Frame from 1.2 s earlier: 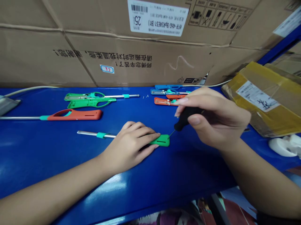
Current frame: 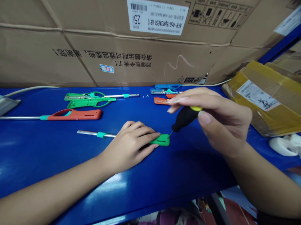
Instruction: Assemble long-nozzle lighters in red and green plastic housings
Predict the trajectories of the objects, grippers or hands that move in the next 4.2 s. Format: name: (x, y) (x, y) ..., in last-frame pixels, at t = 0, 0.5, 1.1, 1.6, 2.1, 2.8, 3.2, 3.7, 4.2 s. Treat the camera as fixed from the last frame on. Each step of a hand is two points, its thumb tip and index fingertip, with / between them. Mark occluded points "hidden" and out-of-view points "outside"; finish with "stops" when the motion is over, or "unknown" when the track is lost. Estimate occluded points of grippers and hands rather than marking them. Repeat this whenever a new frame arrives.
right hand: (197, 119)/(183, 104) (176, 134)/(182, 116) (188, 124)/(195, 110) (196, 121)/(183, 110) (199, 116)/(180, 113) (192, 120)/(178, 107) (187, 125)/(184, 113) (197, 119)/(183, 109) (188, 119)/(180, 106)

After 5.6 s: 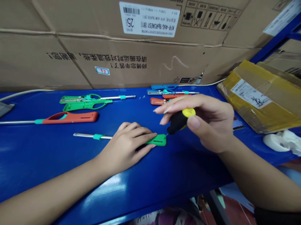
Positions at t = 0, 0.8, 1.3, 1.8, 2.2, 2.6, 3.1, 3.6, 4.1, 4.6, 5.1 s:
right hand: (182, 124)/(170, 116) (184, 123)/(179, 121) (176, 124)/(178, 114) (186, 122)/(169, 112) (173, 129)/(178, 114) (180, 122)/(184, 110) (191, 122)/(186, 116) (178, 130)/(179, 117) (187, 118)/(179, 116) (186, 123)/(176, 120) (182, 127)/(184, 113)

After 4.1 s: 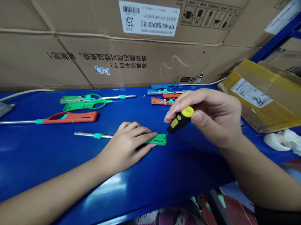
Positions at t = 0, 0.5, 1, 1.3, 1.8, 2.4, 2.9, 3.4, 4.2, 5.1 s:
black and yellow screwdriver: (179, 121) (179, 122) (180, 120) (179, 121) (178, 119) (177, 117) (167, 115) (170, 120) (159, 121) (116, 90)
assembled green long-nozzle lighter: (131, 138) (131, 138) (131, 138) (131, 138) (131, 138) (131, 138) (124, 140) (63, 141) (53, 135) (45, 134)
left hand: (153, 145)/(158, 136) (153, 145)/(158, 136) (153, 144)/(158, 136) (153, 145)/(158, 136) (154, 145)/(158, 136) (154, 145)/(159, 136) (150, 145)/(153, 136) (87, 143)/(94, 135) (98, 135)/(104, 128) (131, 133)/(124, 140)
right hand: (187, 117)/(179, 115) (187, 122)/(176, 119) (182, 126)/(184, 112) (191, 114)/(181, 114) (182, 118)/(175, 105) (186, 116)/(172, 99) (157, 117)/(153, 112) (158, 125)/(155, 122) (152, 125)/(146, 120) (108, 95)/(106, 88)

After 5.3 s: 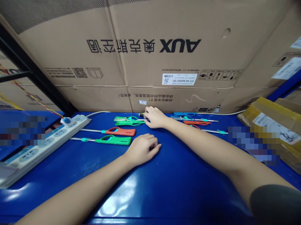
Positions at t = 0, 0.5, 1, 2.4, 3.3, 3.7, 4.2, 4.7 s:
green lighter housing half: (126, 119) (128, 117) (152, 141) (168, 157) (169, 154) (169, 157) (166, 158) (165, 157)
lighter mechanism with fuel tank and metal nozzle: (137, 120) (141, 116) (169, 141) (180, 146) (185, 150) stops
teal lighter trigger: (129, 118) (141, 129) (153, 141) (166, 153) (172, 152) (174, 152) (170, 153) (170, 153)
left hand: (159, 145)/(153, 150) (145, 124)/(143, 116) (159, 146)/(161, 136) (174, 160)/(176, 149) (168, 154)/(169, 151) (167, 153)/(171, 151) (164, 149)/(165, 148) (165, 149)/(166, 148)
right hand: (144, 121)/(144, 116) (150, 115)/(148, 115) (174, 141)/(176, 141) (191, 146)/(192, 146) (195, 151)/(200, 152) (197, 153)/(201, 155) stops

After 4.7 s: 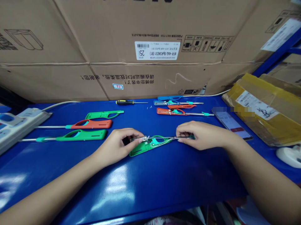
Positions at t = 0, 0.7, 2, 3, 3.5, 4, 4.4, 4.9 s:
green lighter housing half: (150, 146) (148, 144) (142, 145) stops
lighter mechanism with fuel tank and metal nozzle: (167, 138) (165, 140) (165, 141) (165, 139) (165, 139) (164, 138) (164, 139) (161, 137)
teal lighter trigger: (154, 141) hidden hidden hidden hidden hidden hidden (147, 142)
left hand: (143, 140)/(145, 138) (151, 143)/(155, 136) (162, 143)/(163, 141) (161, 143)/(163, 141) (161, 143)/(163, 141) (161, 141)/(163, 138) (162, 142)/(162, 137) (143, 148)/(140, 134)
right hand: (181, 141)/(183, 142) (175, 142)/(175, 144) (170, 143)/(169, 144) (170, 142)/(169, 142) (170, 141)/(168, 142) (169, 140)/(170, 144) (169, 140)/(168, 142) (169, 139)/(167, 139)

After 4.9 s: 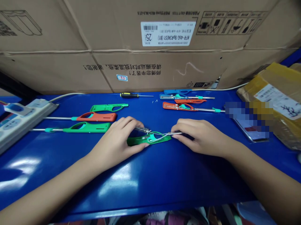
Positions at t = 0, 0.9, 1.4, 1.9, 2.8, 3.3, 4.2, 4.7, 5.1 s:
green lighter housing half: (148, 140) (154, 144) (155, 148) (156, 147) (156, 149) (158, 150) (158, 156) stops
teal lighter trigger: (152, 137) (155, 139) (162, 142) (162, 141) (164, 138) (167, 133) (168, 134) (169, 130) (170, 129)
left hand: (147, 143)/(144, 129) (153, 145)/(155, 139) (153, 145)/(154, 140) (151, 144)/(155, 138) (151, 143)/(154, 137) (154, 151)/(160, 142) (148, 134)/(151, 130) stops
right hand: (176, 136)/(173, 136) (175, 134)/(171, 132) (178, 133)/(176, 133) (179, 134)/(178, 134) (170, 140)/(171, 141) (173, 136)/(171, 135) (170, 130)/(169, 133) (172, 126)/(169, 124) (171, 124)/(171, 126)

